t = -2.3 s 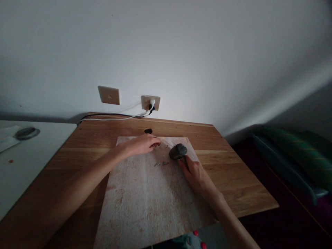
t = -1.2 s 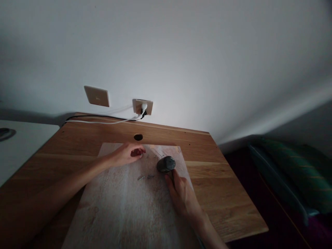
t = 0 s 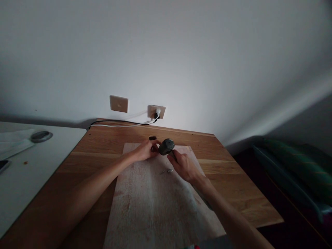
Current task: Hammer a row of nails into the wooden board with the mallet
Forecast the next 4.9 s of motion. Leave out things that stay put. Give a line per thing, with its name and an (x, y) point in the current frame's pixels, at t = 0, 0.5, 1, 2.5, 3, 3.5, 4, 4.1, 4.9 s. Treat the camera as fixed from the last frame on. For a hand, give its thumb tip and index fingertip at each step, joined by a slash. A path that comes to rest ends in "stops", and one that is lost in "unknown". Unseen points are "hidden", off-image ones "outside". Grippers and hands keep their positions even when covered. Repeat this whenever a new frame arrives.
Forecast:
rubber mallet with pale handle: (173, 155) (174, 158) (186, 169) (185, 170) (185, 170) (187, 169) (167, 156) (166, 157) (165, 158)
left hand: (157, 154)/(162, 147) (157, 154)/(163, 148) (162, 174)/(167, 173) (153, 153)/(155, 154) (152, 153)/(155, 154) (153, 154)/(155, 155) (151, 154)/(158, 145) stops
right hand: (170, 155)/(170, 160) (170, 158)/(169, 162) (182, 169)/(182, 174) (182, 170)/(180, 172) (182, 170)/(181, 172) (182, 167)/(180, 171) (163, 156)/(164, 161) stops

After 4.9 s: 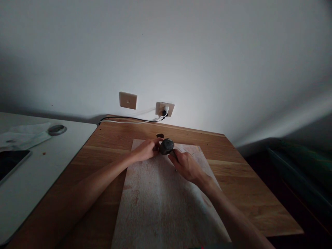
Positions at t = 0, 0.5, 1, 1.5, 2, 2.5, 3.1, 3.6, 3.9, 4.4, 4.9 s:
rubber mallet with pale handle: (174, 156) (195, 167) (194, 166) (194, 166) (194, 167) (194, 166) (175, 152) (170, 152) (170, 152) (189, 163) (190, 166)
small metal nail: hidden hidden hidden (153, 145) (156, 149) (157, 149) (156, 149) (154, 149) (154, 149) (155, 150) (156, 151)
left hand: (158, 151)/(166, 143) (164, 152)/(167, 148) (177, 168)/(182, 169) (151, 146)/(153, 148) (153, 150)/(156, 153) (156, 151)/(160, 150) (155, 151)/(160, 147) (153, 152)/(160, 141) (153, 151)/(160, 141) (156, 153)/(158, 149) (173, 167)/(173, 169)
right hand: (171, 156)/(171, 160) (191, 166)/(190, 169) (191, 166)/(189, 169) (191, 166)/(189, 169) (191, 166)/(190, 170) (191, 166)/(190, 169) (171, 152)/(171, 156) (166, 152)/(167, 156) (166, 153)/(166, 156) (182, 163)/(184, 167) (187, 165)/(186, 169)

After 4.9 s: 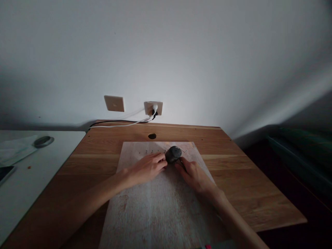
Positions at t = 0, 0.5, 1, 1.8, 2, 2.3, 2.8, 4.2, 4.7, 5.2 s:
rubber mallet with pale handle: (181, 165) (180, 164) (181, 165) (151, 154) (150, 153) (150, 155) (174, 173) (241, 176) stops
pale wooden board: (160, 193) (160, 193) (160, 193) (160, 193) (160, 193) (160, 193) (160, 193) (173, 189) (218, 176) (227, 174)
small metal nail: hidden (139, 151) (140, 152) (138, 152) (138, 151) (138, 152) hidden (149, 152) hidden hidden
left hand: (164, 167)/(164, 169) (138, 151)/(140, 154) (140, 152)/(144, 153) (137, 154)/(142, 146) (137, 154)/(142, 145) (138, 154)/(142, 144) (138, 154)/(142, 145) (133, 139)/(132, 138) (137, 146)/(137, 143) (138, 149)/(139, 149)
right hand: (177, 164)/(177, 168) (177, 164)/(176, 166) (176, 165)/(176, 168) (148, 155)/(150, 158) (147, 154)/(148, 157) (147, 155)/(149, 158) (164, 158)/(171, 156) (193, 216)/(199, 187) (239, 199)/(238, 178) (257, 194)/(252, 183)

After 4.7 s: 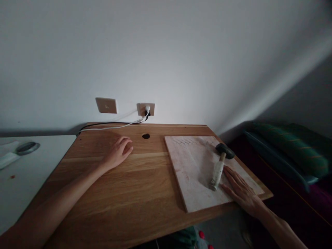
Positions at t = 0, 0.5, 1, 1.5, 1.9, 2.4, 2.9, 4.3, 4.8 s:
pale wooden board: (206, 168) (214, 165) (211, 165) (211, 165) (211, 165) (211, 165) (212, 165) (154, 187) (154, 187)
left hand: (132, 147)/(132, 144) (133, 150)/(134, 149) (133, 150)/(135, 150) (133, 150)/(136, 150) (133, 150)/(135, 150) (133, 150)/(135, 150) (133, 149)/(135, 149) (127, 154)/(131, 152) (127, 153)/(129, 156)
right hand: (224, 185)/(222, 168) (238, 179)/(233, 170) (170, 201)/(170, 207) (170, 202)/(169, 207) (183, 187)/(177, 184) (241, 163)/(244, 159) (238, 164)/(240, 162) (174, 141)/(173, 143) (174, 144)/(170, 142)

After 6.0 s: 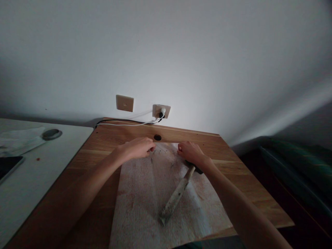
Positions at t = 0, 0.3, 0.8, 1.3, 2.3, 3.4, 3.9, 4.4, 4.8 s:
pale wooden board: (166, 190) (166, 190) (166, 190) (166, 190) (166, 190) (167, 190) (168, 187) (121, 182) (112, 179)
left hand: (148, 151)/(151, 154) (151, 149)/(149, 153) (163, 165)/(158, 162) (154, 150)/(156, 153) (158, 151)/(163, 153) (131, 168)/(126, 163) (130, 171)/(126, 163) (72, 166)/(70, 162) (63, 160)/(60, 159)
right hand: (180, 150)/(180, 153) (177, 151)/(175, 153) (172, 148)/(175, 152) (171, 153)/(170, 155) (173, 152)/(172, 151) (218, 196)/(215, 191) (214, 198)/(212, 190) (172, 198)/(170, 186) (163, 200)/(159, 188)

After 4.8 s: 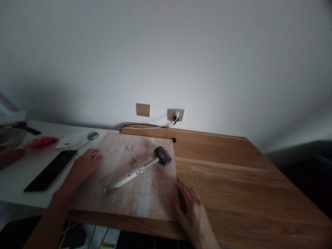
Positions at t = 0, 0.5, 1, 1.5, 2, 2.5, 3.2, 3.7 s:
rubber mallet with pale handle: (141, 169) (141, 169) (141, 169) (141, 169) (141, 169) (141, 169) (141, 169) (231, 195)
pale wooden board: (132, 172) (130, 171) (130, 171) (130, 171) (132, 171) (169, 176) (182, 183) (182, 183)
left hand: (100, 154)/(98, 153) (180, 216)/(177, 215) (196, 195)/(199, 191) (176, 186)/(182, 178) (100, 157)/(96, 154) (137, 165)/(135, 160) (166, 168)/(169, 162) (178, 167)/(178, 160)
right hand: (176, 196)/(172, 185) (194, 183)/(191, 186) (196, 185)/(191, 180) (194, 178)/(192, 180) (180, 185)/(176, 182) (217, 183)/(215, 182) (217, 184)/(213, 176) (225, 172)/(218, 183)

